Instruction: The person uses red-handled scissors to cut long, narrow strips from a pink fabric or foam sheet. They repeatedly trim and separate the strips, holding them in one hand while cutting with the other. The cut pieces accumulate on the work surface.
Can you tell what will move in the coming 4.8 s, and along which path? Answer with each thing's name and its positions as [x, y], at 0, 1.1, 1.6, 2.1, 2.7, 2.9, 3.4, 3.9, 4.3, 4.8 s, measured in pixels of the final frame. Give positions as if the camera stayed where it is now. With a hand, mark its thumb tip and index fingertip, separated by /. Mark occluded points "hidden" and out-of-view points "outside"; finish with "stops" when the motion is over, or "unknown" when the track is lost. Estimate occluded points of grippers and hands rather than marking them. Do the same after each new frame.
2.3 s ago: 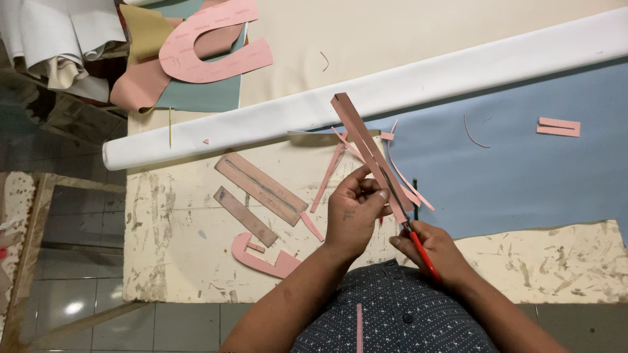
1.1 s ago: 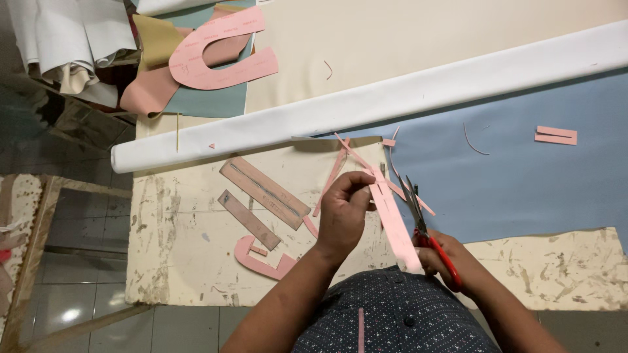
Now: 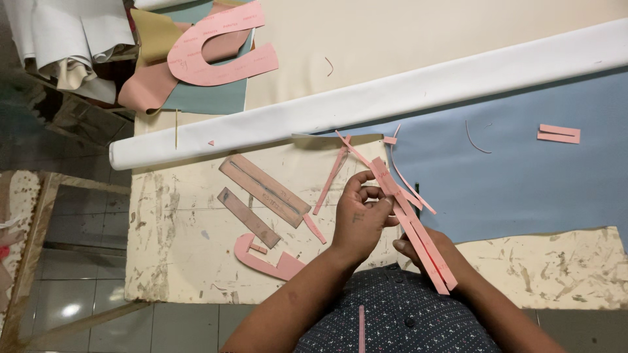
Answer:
red-handled scissors: [413, 235] [448, 208] [430, 206] [424, 221] [435, 226] [433, 227] [433, 225] [436, 214] [416, 206] [419, 207]
long pink slit strip: [413, 226] [385, 207] [397, 211] [367, 222] [374, 228] [373, 230] [370, 229] [373, 227] [412, 215] [404, 231]
left hand: [391, 196]/[381, 175] [369, 178]/[369, 159] [386, 167]/[392, 147] [379, 176]/[393, 161] [388, 185]/[402, 181] [387, 183]/[401, 179] [384, 184]/[399, 178] [387, 189]/[401, 182] [392, 181]/[390, 149] [384, 190]/[389, 171]
right hand: [396, 242]/[400, 238] [428, 229]/[452, 235] [419, 225]/[418, 222] [413, 243]/[411, 234] [421, 246]/[427, 238] [415, 249]/[426, 243] [416, 245]/[430, 241] [421, 234]/[428, 228] [405, 226]/[400, 223] [419, 230]/[428, 216]

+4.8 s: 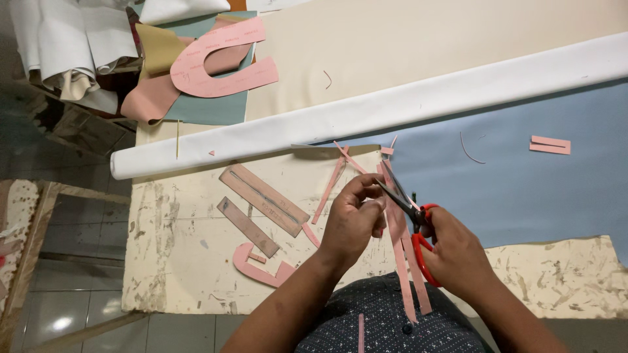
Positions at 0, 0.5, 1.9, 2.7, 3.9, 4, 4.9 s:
red-handled scissors: [416, 217] [446, 211] [425, 234] [427, 233] [423, 234] stops
long pink slit strip: [402, 240] [400, 231] [440, 264] [439, 259] [438, 257] [437, 257] [348, 237]
left hand: [381, 200]/[386, 181] [385, 194]/[389, 198] [404, 208]/[400, 206] [402, 201]/[406, 205] [401, 202]/[403, 206] [400, 201]/[403, 206] [368, 184]/[378, 170]
right hand: [416, 239]/[426, 225] [429, 226]/[412, 216] [413, 269]/[405, 249] [416, 259]/[413, 260] [415, 259]/[413, 254] [417, 258]/[416, 257] [414, 262]/[413, 250]

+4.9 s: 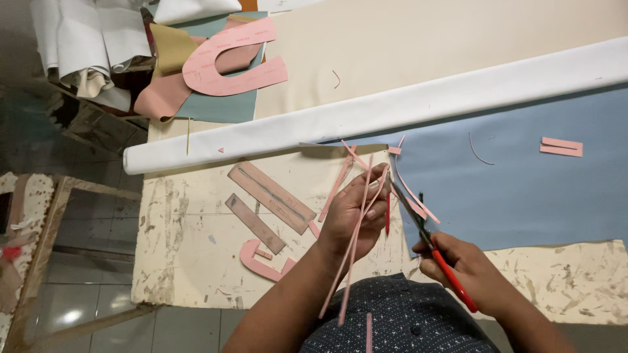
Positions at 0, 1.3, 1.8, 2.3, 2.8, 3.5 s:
red-handled scissors: [427, 238] [430, 275] [465, 222] [471, 159] [454, 194] [467, 181]
long pink slit strip: [354, 235] [355, 247] [363, 237] [385, 238] [402, 217] [388, 176]
left hand: [375, 183]/[386, 170] [379, 190]/[397, 179] [356, 182]/[391, 177] [408, 214]/[416, 210] [400, 200]/[407, 205] [352, 156]/[352, 156]
right hand: [420, 262]/[419, 251] [418, 297]/[425, 287] [446, 245]/[446, 238] [427, 188]/[442, 176] [416, 215]/[425, 207] [431, 204]/[441, 192]

